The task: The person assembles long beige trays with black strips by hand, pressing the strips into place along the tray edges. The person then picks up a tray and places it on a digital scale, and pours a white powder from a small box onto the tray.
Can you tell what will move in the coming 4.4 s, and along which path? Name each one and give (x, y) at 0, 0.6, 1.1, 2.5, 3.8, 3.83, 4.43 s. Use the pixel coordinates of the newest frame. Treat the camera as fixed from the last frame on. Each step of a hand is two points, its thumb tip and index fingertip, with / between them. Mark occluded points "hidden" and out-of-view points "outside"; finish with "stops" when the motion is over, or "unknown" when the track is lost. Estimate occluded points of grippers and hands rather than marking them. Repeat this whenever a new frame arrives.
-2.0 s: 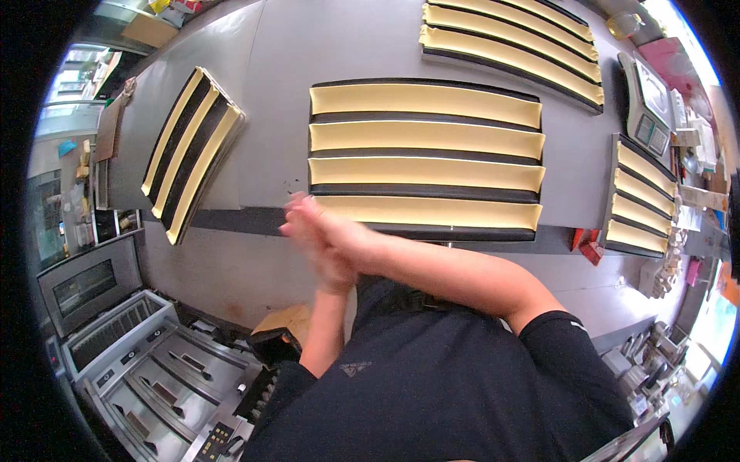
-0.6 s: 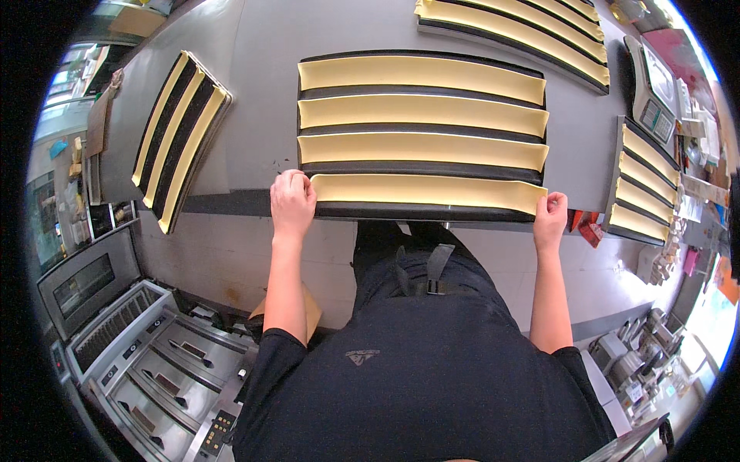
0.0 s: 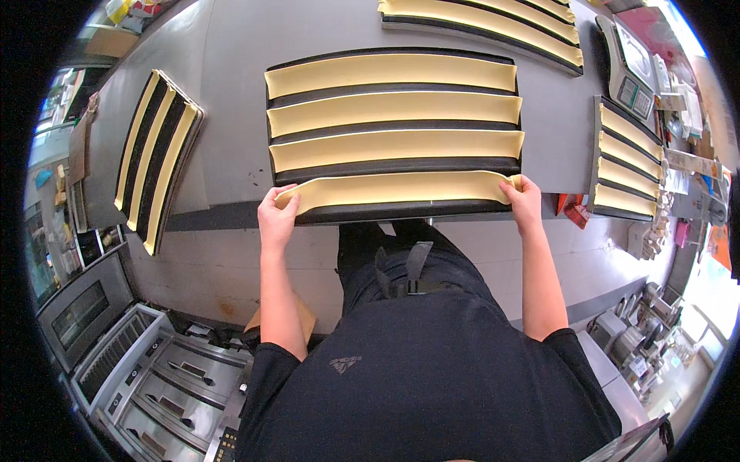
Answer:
left hand: (297, 191)/(294, 192) (311, 192)/(299, 190) (321, 190)/(305, 181) (314, 194)/(304, 182) (264, 194)/(266, 193) stops
right hand: (500, 184)/(502, 180) (487, 182)/(488, 178) (485, 180)/(486, 176) (491, 184)/(492, 179) (521, 182)/(519, 181) (520, 182)/(519, 181) (522, 188)/(520, 186)

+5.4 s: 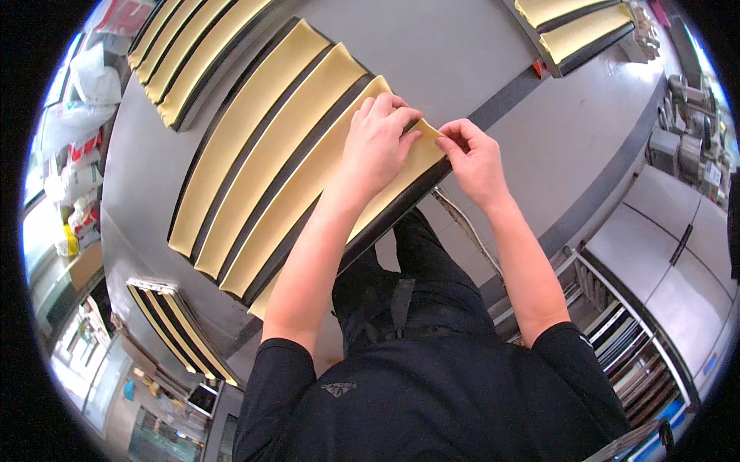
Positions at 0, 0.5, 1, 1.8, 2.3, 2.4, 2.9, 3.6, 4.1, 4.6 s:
left hand: (413, 133)/(412, 121) (411, 131)/(408, 125) (408, 150)/(413, 138) (404, 141)/(406, 132) (405, 141)/(411, 126) (410, 142)/(417, 128) (413, 138)/(416, 132) (417, 133)/(418, 126) (427, 134)/(426, 129) (426, 132)/(429, 129)
right hand: (441, 138)/(441, 136) (439, 150)/(443, 143) (436, 156)/(442, 145) (437, 163)/(440, 158) (439, 165)/(445, 158) (438, 163)/(445, 156) (438, 153)/(445, 148) (439, 147)/(445, 146) (437, 145)/(443, 141) (436, 141)/(443, 139)

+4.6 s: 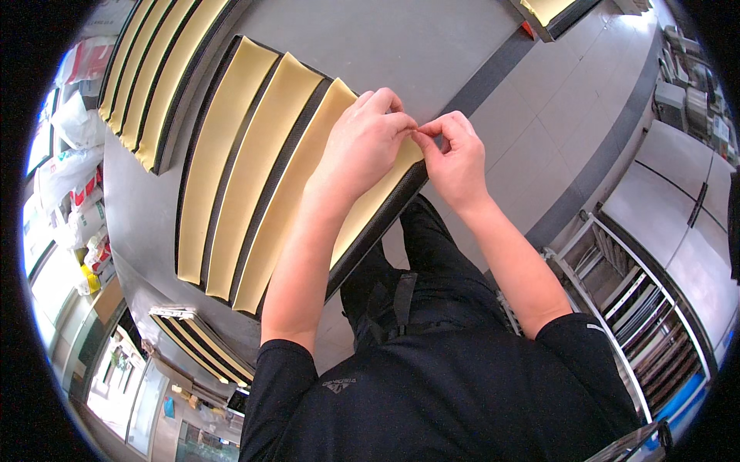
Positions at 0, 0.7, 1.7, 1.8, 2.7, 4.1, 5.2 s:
long pale yellow dough strip: (351, 226) (352, 229) (306, 292) (305, 296) (302, 284) (311, 259) (318, 249)
left hand: (403, 129)/(407, 124) (388, 124)/(395, 107) (296, 324)/(296, 321) (294, 315)/(296, 309) (287, 317)/(286, 320) (296, 312)/(287, 321) (281, 317)/(278, 323)
right hand: (418, 136)/(425, 132) (425, 149)/(421, 123) (283, 313)/(275, 311) (274, 316)/(267, 311) (273, 304)/(266, 304) (271, 297)/(261, 301) (274, 303)/(269, 305)

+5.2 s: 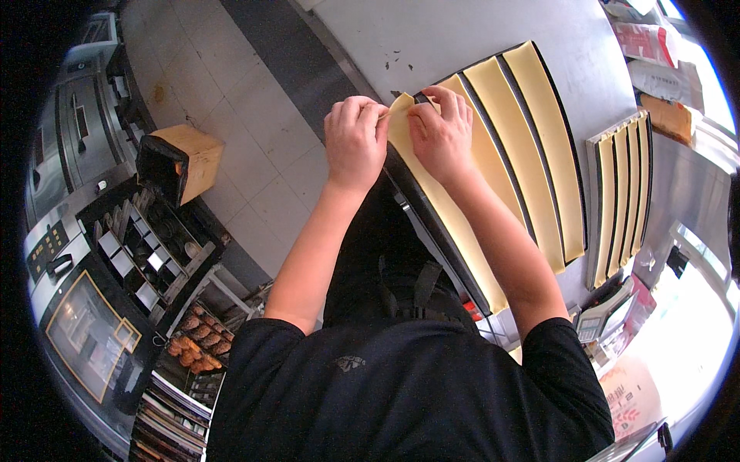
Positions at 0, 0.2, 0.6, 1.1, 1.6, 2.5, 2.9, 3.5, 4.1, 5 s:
long pale yellow dough strip: (449, 208) (448, 208) (448, 210) (449, 209) (450, 210) (424, 204) stops
long pale yellow dough strip: (495, 178) (495, 178) (495, 178) (495, 178) (495, 178) (495, 178) (495, 178) (495, 178) (499, 207) (496, 204)
left hand: (389, 117)/(384, 110) (388, 119)/(385, 114) (379, 128)/(380, 119) (386, 143)/(386, 128) (389, 116)/(384, 111) (378, 117)/(380, 104) (379, 105)/(379, 87) (428, 77)/(443, 60) (436, 97)/(431, 87) (458, 117)/(457, 100)
right hand: (411, 118)/(415, 111) (415, 118)/(419, 112) (419, 117)/(419, 107) (420, 124)/(416, 111) (405, 112)/(398, 102) (491, 222)/(492, 209) (517, 283)/(522, 275) (526, 276)/(537, 277) (529, 279)/(527, 276) (519, 258)/(519, 253)

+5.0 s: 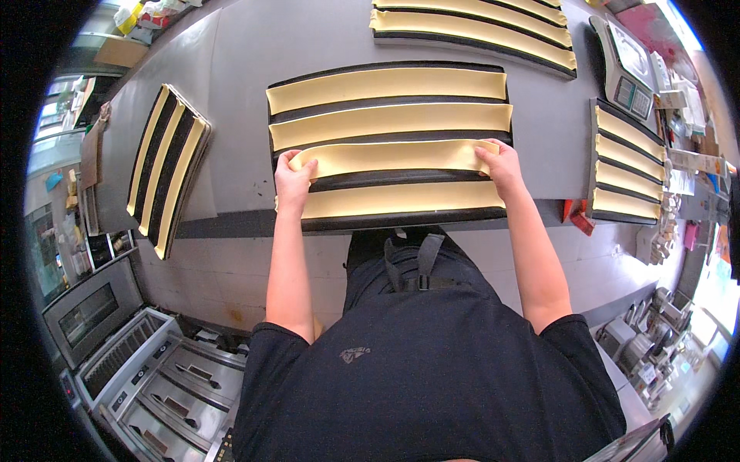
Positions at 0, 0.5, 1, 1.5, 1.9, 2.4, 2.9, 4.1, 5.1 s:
long pale yellow dough strip: (395, 156) (395, 161) (397, 161) (396, 162) (395, 162) (396, 165) (395, 165) (401, 170) (419, 181)
left hand: (314, 159)/(304, 153) (305, 164)/(302, 161) (307, 164)/(303, 161) (285, 170)/(281, 162) (276, 168)/(278, 167) (272, 161)/(272, 172) (269, 161)/(269, 173) (355, 156)/(353, 151) (499, 149)/(504, 146)
right hand: (476, 150)/(475, 146) (479, 151)/(477, 147) (482, 153)/(480, 148) (504, 157)/(504, 142) (509, 153)/(505, 151) (515, 151)/(511, 154) (518, 151)/(514, 154) (511, 162)/(514, 165) (510, 176)/(510, 176)

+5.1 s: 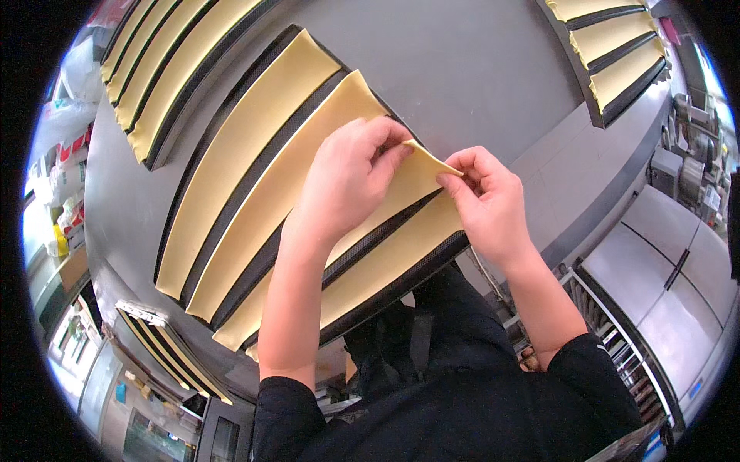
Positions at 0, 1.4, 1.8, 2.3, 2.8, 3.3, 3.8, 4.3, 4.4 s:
long pale yellow dough strip: (343, 244) (350, 241) (349, 245) (344, 246) (353, 245) (327, 244) (327, 244) (306, 225) (308, 225)
left hand: (398, 152)/(403, 137) (400, 151)/(400, 135) (416, 146)/(417, 136) (417, 147)/(423, 138) (410, 137)/(416, 125) (300, 305)/(292, 293) (237, 337)/(230, 337) (237, 337)/(240, 339) (238, 338)/(241, 339)
right hand: (444, 176)/(446, 171) (439, 164)/(446, 159) (441, 162)/(446, 156) (438, 156)/(443, 150) (442, 174)/(435, 141) (377, 280)/(378, 279) (227, 329)/(213, 332) (219, 321)/(215, 320) (221, 324)/(217, 321)

